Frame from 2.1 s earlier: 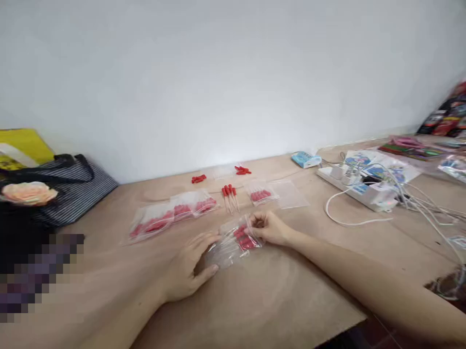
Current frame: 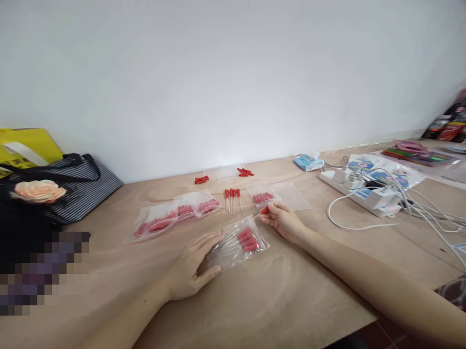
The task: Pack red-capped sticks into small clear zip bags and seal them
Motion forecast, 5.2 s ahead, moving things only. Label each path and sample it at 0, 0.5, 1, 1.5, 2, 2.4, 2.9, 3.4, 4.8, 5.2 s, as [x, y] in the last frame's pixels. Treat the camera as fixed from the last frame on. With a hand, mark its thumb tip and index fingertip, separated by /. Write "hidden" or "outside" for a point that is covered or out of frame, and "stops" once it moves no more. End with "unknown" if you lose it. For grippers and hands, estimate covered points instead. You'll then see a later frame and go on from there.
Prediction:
clear zip bag of red-capped sticks: [239, 243] [236, 244] [237, 243] [241, 243] [268, 197] [265, 192] stops
small clear zip bag: [292, 196] [292, 196] [292, 196] [292, 196] [291, 195] [290, 195] [292, 187] [230, 237] [236, 245] [236, 245]
red-capped stick: [256, 216] [242, 230] [233, 235] hidden hidden hidden hidden hidden hidden hidden
red-capped stick: [240, 201] [240, 201] [240, 201] [240, 201] [240, 201] [240, 201] [240, 201] [240, 201] hidden [269, 208]
left hand: [218, 266]/[224, 238] [218, 265]/[225, 238] [218, 266]/[227, 240] [218, 266]/[231, 245] [217, 259]/[223, 233] [218, 261]/[223, 236] [218, 259]/[222, 234] [222, 261]/[230, 240] [217, 266]/[231, 253] [219, 267]/[233, 252]
right hand: [265, 202]/[268, 208] [247, 224]/[249, 221] [251, 218]/[255, 225] [245, 222]/[252, 224] [280, 188]/[280, 189] [287, 194]/[295, 192] [289, 184]/[291, 186] [235, 259]/[244, 263] unknown

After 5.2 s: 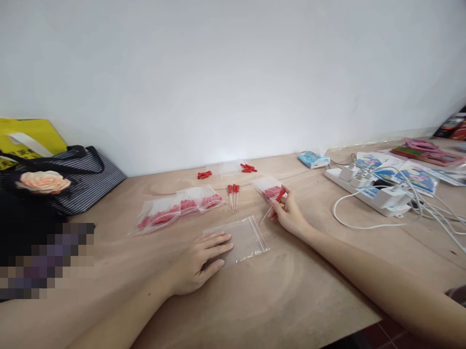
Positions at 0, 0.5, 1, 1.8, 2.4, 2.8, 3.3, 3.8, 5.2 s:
red-capped stick: [273, 205] [269, 209] [250, 229] [244, 247] stops
red-capped stick: [237, 197] [237, 197] [237, 197] [237, 197] [236, 197] [270, 203] [271, 210] [249, 233] [245, 244]
red-capped stick: [234, 197] [234, 197] [234, 197] [234, 197] [234, 197] [234, 197] [234, 197] [234, 197] [264, 201]
left hand: [221, 262]/[235, 248] [222, 262]/[235, 248] [224, 262]/[231, 237] [222, 261]/[231, 245] [219, 263]/[231, 247] [220, 262]/[232, 246] [221, 262]/[232, 246] [222, 262]/[232, 239] [221, 261]/[232, 247]
right hand: [271, 202]/[280, 187] [268, 202]/[276, 193] [260, 229]/[261, 225] [260, 228]/[261, 230] [236, 188]/[239, 191] [276, 182]/[279, 181] [279, 195]/[281, 197] [258, 228]/[262, 224] [269, 183]/[266, 180]

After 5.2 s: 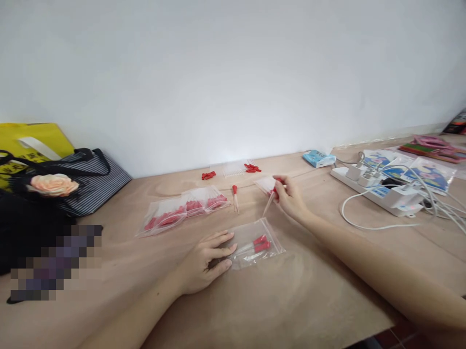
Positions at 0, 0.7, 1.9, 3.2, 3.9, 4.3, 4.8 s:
red-capped stick: [270, 201] [278, 213] [251, 234] [250, 238] stops
red-capped stick: [236, 198] [236, 198] [236, 198] [248, 198] [281, 209] [282, 209] [257, 224]
red-capped stick: [234, 198] [234, 198] [234, 198] [244, 197] [258, 204] stops
left hand: [228, 262]/[239, 247] [230, 262]/[239, 246] [231, 261]/[239, 235] [229, 262]/[234, 247] [230, 262]/[235, 246] [229, 261]/[236, 245] [229, 260]/[233, 234]
right hand: [275, 182]/[271, 179] [286, 202]/[287, 200] [260, 231]/[260, 230] [243, 193]/[243, 193] [277, 183]/[275, 181] [290, 190]/[290, 190] [268, 210]/[274, 209]

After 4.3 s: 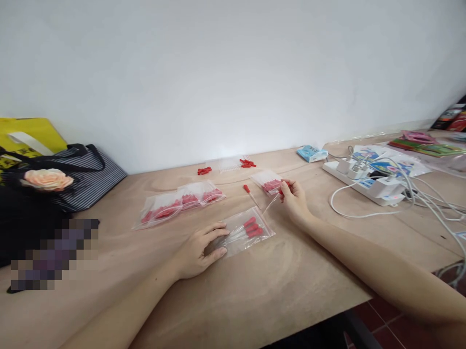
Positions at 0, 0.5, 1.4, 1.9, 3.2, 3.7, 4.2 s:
red-capped stick: [273, 201] [249, 215] [242, 225] [242, 225] [242, 225] hidden hidden
red-capped stick: [251, 196] [251, 196] [251, 196] [250, 189] [249, 212] [237, 222] hidden
left hand: [223, 250]/[230, 235] [223, 249]/[227, 226] [224, 249]/[231, 229] [223, 251]/[231, 234] [223, 250]/[227, 222] [223, 249]/[228, 222] [223, 251]/[233, 231]
right hand: [281, 182]/[281, 183] [260, 202]/[266, 201] [257, 199]/[257, 200] [246, 186]/[242, 178] [260, 203]/[265, 199] [247, 215]/[246, 214] [253, 213]/[244, 206]

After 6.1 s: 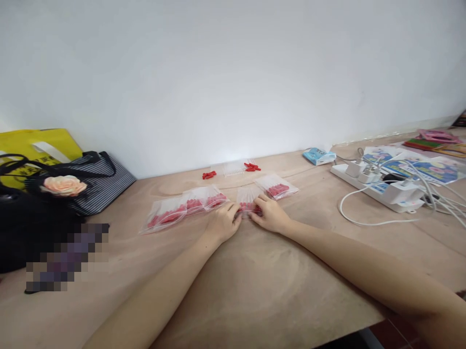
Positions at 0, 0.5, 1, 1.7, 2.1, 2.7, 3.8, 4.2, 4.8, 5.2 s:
clear zip bag of red-capped sticks: [277, 186] [277, 186] [277, 186] [277, 186] [277, 186] [277, 186] [277, 186] [275, 187] [258, 218] [245, 219]
small clear zip bag: [248, 201] [244, 203] [243, 201] [243, 200] [244, 200] [242, 201] [242, 201] [249, 191] stops
left hand: [240, 214]/[242, 212] [234, 224]/[236, 218] [235, 225]/[237, 217] [234, 216]/[238, 213] [232, 214]/[237, 214] [234, 214]/[235, 216] [231, 214]/[234, 217] [239, 202]/[240, 205] [247, 239]/[251, 230] [237, 237]/[240, 238]
right hand: [252, 212]/[254, 211] [268, 216]/[258, 213] [260, 209]/[259, 212] [261, 206]/[261, 210] [261, 210]/[262, 212] [245, 213]/[248, 215] [255, 213]/[268, 213] [281, 201]/[279, 191] [259, 237]/[259, 239] [256, 231]/[256, 231]

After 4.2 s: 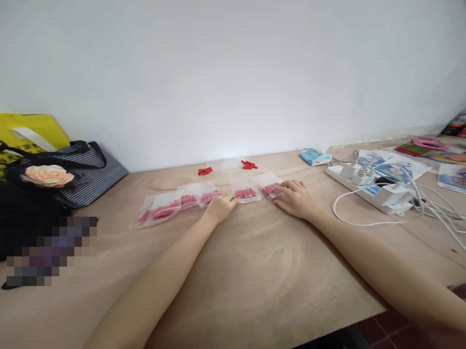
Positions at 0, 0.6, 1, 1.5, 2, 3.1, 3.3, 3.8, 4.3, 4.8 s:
clear zip bag of red-capped sticks: [271, 186] [253, 217] [240, 217] [238, 214] [237, 213] [237, 215] [236, 216] [249, 206] [244, 180] [248, 182]
left hand: [234, 200]/[236, 203] [241, 237]/[246, 228] [231, 236]/[234, 237] [227, 229]/[230, 230] [224, 229]/[227, 230] [223, 232]/[228, 234] [222, 233]/[226, 235] [220, 229]/[224, 219] [244, 201]/[242, 190] [245, 201]/[241, 186]
right hand: [276, 201]/[275, 190] [253, 236]/[253, 238] [250, 230]/[251, 230] [255, 223]/[261, 226] [255, 223]/[261, 226] [255, 221]/[261, 225] [252, 226]/[262, 226] [262, 212]/[258, 214] [251, 184]/[251, 187] [273, 186]/[284, 182]

